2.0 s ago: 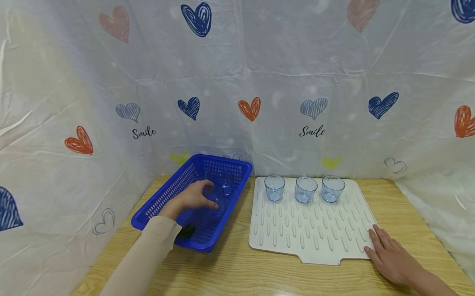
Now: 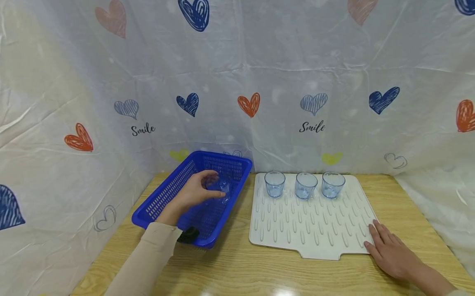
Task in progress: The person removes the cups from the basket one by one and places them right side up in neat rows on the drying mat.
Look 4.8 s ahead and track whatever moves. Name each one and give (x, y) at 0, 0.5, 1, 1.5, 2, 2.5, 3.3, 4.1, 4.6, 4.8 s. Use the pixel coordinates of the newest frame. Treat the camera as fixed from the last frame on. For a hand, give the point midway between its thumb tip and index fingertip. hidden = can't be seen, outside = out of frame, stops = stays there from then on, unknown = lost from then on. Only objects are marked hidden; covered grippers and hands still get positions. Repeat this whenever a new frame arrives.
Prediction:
clear blue-tinted cup: (217, 187) (220, 183) (227, 182) (238, 182) (246, 182) (253, 184) (279, 189) (323, 199) (338, 202) (340, 204)
left hand: (208, 181) (210, 177) (218, 176) (227, 175) (236, 176) (243, 178) (269, 184) (310, 193) (323, 196) (324, 197)

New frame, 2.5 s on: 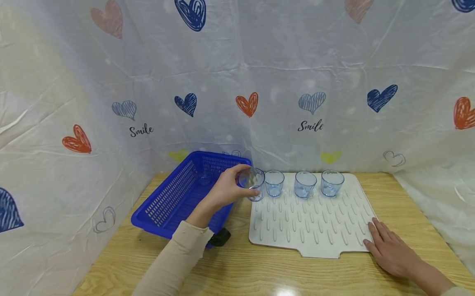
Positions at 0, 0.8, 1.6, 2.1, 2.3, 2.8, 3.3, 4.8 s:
clear blue-tinted cup: (252, 183) (278, 188) (322, 198) (337, 201) (339, 203) (341, 206) stops
left hand: (242, 178) (268, 183) (309, 192) (322, 194) (323, 196) (326, 199) (328, 200) (295, 189)

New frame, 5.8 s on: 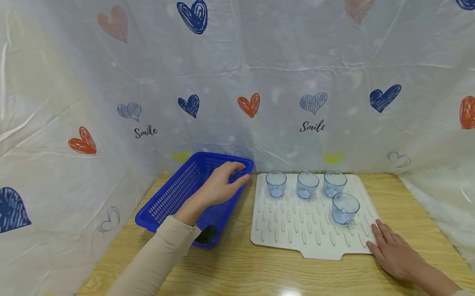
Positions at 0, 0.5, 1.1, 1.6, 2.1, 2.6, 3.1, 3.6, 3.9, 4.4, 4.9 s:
left hand: (233, 171) (210, 164) (196, 161) (190, 158) (187, 162) (191, 167) (191, 166) (192, 165) (194, 164) (194, 162) (192, 159)

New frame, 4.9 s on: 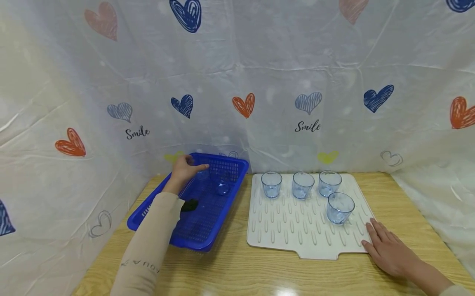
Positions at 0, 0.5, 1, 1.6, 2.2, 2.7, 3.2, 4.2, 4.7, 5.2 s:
clear blue-tinted cup: (200, 168) (200, 167) (200, 168) (202, 169) (205, 168) (208, 170) (214, 173) (226, 176) (234, 178) (244, 180)
left hand: (186, 160) (187, 160) (188, 160) (190, 160) (193, 160) (196, 162) (202, 166) (214, 168) (223, 170) (231, 173)

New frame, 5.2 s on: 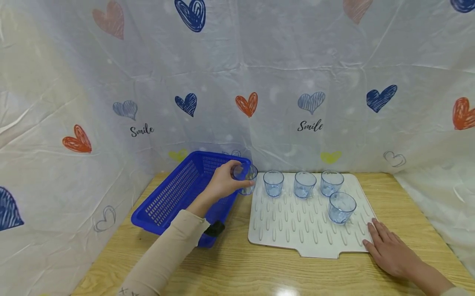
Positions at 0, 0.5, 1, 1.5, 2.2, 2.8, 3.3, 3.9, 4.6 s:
clear blue-tinted cup: (246, 178) (257, 183) (275, 192) (283, 197) (290, 199) (299, 202) (305, 204) (308, 205) (311, 207)
left hand: (234, 172) (245, 175) (263, 184) (272, 190) (278, 192) (286, 195) (293, 197) (296, 198) (298, 200)

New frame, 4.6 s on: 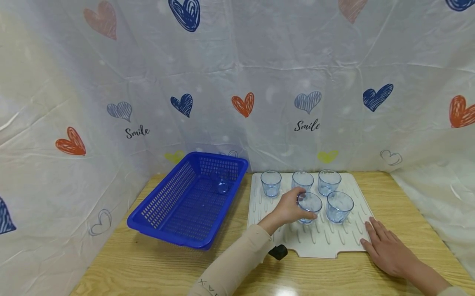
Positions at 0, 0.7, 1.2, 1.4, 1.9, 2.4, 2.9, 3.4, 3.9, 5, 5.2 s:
left hand: (295, 201) (289, 200) (284, 195) (279, 190) (268, 185) (250, 182) (230, 172) (218, 163) (209, 159) (207, 166) (207, 168)

